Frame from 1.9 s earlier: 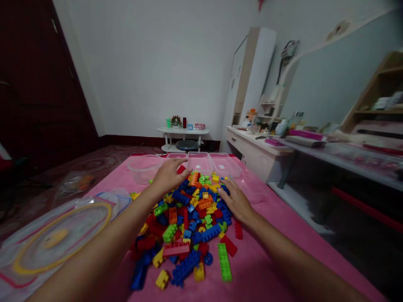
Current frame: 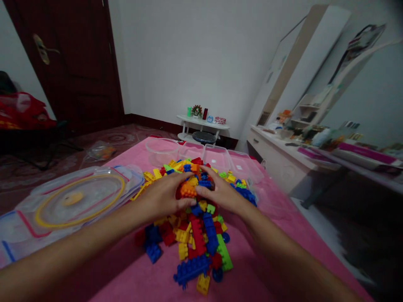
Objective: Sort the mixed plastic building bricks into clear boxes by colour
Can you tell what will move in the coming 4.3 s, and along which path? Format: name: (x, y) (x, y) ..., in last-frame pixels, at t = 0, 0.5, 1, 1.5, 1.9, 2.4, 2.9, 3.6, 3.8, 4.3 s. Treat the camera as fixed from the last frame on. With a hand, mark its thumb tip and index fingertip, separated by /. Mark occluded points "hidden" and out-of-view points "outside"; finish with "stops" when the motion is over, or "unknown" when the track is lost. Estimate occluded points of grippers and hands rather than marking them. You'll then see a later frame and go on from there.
left hand: (194, 201)/(194, 174) (185, 160)/(173, 164) (190, 168)/(182, 171) (181, 186)/(183, 165) (190, 254)/(199, 203) (213, 180)/(208, 172) unknown
right hand: (197, 187)/(200, 166) (223, 176)/(232, 176) (211, 169)/(207, 176) (208, 187)/(205, 173) (211, 232)/(217, 199) (226, 173)/(227, 172) (236, 173)/(228, 170) (254, 199)/(251, 188) (247, 193)/(246, 185) (234, 183)/(233, 181)

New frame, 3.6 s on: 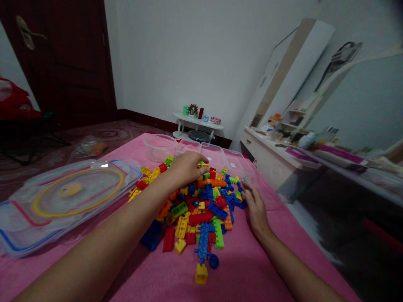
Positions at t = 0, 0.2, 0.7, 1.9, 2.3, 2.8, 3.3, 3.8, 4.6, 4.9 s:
pile of mixed plastic bricks: (192, 206) (192, 204) (192, 204) (189, 198) (190, 200) (191, 203) (189, 196) (192, 201) stops
clear plastic box with label: (264, 195) (264, 195) (264, 195) (264, 195) (264, 195) (264, 195) (264, 195) (264, 195) (254, 195) (263, 198)
left hand: (208, 168)/(207, 162) (204, 161)/(203, 158) (196, 158)/(194, 155) (184, 153)/(181, 158) (194, 170)/(191, 158) (222, 193)/(224, 175) (223, 202)/(225, 186) (202, 168)/(197, 164) (201, 168)/(198, 166) (201, 169)/(198, 167)
right hand: (246, 192)/(244, 183) (240, 187)/(239, 180) (229, 178)/(227, 176) (169, 225)/(169, 204) (205, 185)/(205, 177) (235, 209)/(238, 188) (220, 206)/(228, 185) (231, 169)/(227, 171) (239, 179)/(242, 177) (221, 175)/(220, 174)

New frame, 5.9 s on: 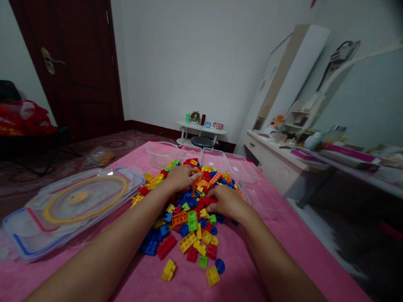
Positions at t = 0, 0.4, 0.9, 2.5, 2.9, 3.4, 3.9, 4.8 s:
long orange brick: (215, 179) (214, 179) (219, 181) (258, 171) (257, 184) (255, 200) stops
orange brick: hidden hidden hidden (204, 178) (204, 178) (205, 179) (206, 179) (254, 177)
left hand: (201, 174)/(199, 173) (194, 171)/(198, 170) (191, 190)/(194, 187) (193, 177)/(197, 172) (175, 194)/(180, 187) (187, 181)/(188, 182) (197, 166)/(194, 166) (208, 185)/(211, 179)
right hand: (209, 210)/(210, 204) (212, 192)/(213, 191) (220, 187)/(221, 181) (248, 168)/(253, 169) (227, 177)/(225, 170) (204, 190)/(200, 180) (202, 181)/(200, 176) (252, 173)/(254, 174)

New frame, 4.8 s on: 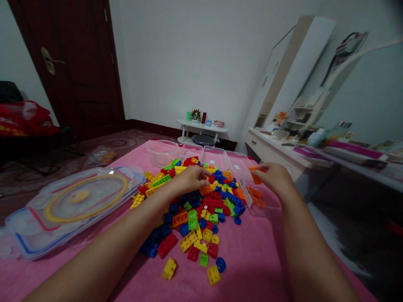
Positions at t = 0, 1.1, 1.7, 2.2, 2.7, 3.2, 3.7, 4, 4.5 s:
bunch of orange bricks: hidden (201, 171) (203, 172) (215, 176) (257, 190) stops
bunch of red bricks: hidden hidden hidden hidden (213, 203) (213, 199) (197, 170) (195, 172) (190, 162)
left hand: (209, 183)/(211, 177) (200, 176)/(203, 168) (203, 177)/(206, 167) (212, 177)/(213, 159) (208, 188)/(212, 184) (207, 200)/(214, 200) (198, 165)/(203, 166) (198, 156)/(203, 166) (198, 152)/(197, 154)
right hand: (254, 170)/(255, 172) (243, 191)/(240, 184) (238, 181)/(236, 176) (215, 178)/(212, 167) (257, 172)/(262, 163) (219, 181)/(213, 171) (215, 184)/(210, 180) (218, 172)/(215, 168) (219, 171)/(215, 168)

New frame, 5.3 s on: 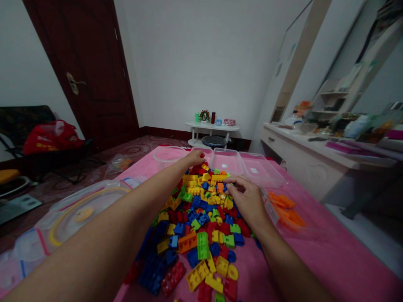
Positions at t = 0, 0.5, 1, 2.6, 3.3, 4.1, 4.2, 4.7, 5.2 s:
bunch of red bricks: (202, 156) hidden hidden (192, 164) hidden hidden hidden hidden hidden
small red brick: hidden hidden (202, 169) (203, 159) stops
yellow brick: hidden hidden hidden hidden (199, 167) (211, 170) (211, 168) (235, 161) (223, 157)
left hand: (205, 161)/(204, 159) (208, 164)/(202, 167) (203, 180)/(209, 169) (211, 192)/(214, 184) (193, 159)/(200, 164) (208, 167)/(207, 165) (206, 166)/(203, 162) (188, 165)/(191, 163) (179, 184)/(178, 180)
right hand: (231, 185)/(224, 182) (234, 182)/(228, 180) (233, 181)/(228, 179) (233, 188)/(227, 183) (223, 177)/(218, 173) (203, 179)/(202, 161) (204, 177)/(204, 157) (228, 151)/(229, 151) (214, 178)/(215, 170)

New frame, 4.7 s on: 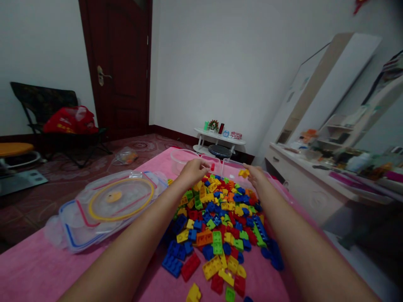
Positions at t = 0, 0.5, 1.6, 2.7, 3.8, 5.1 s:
yellow brick: (244, 174) (234, 168) stops
green brick: hidden hidden (197, 203) (266, 171) hidden (274, 192)
long yellow brick: hidden hidden hidden (211, 173) (238, 183) (230, 173)
left hand: (208, 170)/(210, 169) (198, 185)/(197, 181) (190, 192)/(191, 188) (217, 168)/(215, 170) (223, 181)/(217, 181) (207, 179)/(202, 182)
right hand: (241, 164)/(242, 164) (224, 186)/(225, 179) (202, 210)/(194, 200) (267, 172)/(269, 170) (241, 185)/(244, 179) (204, 236)/(205, 220)

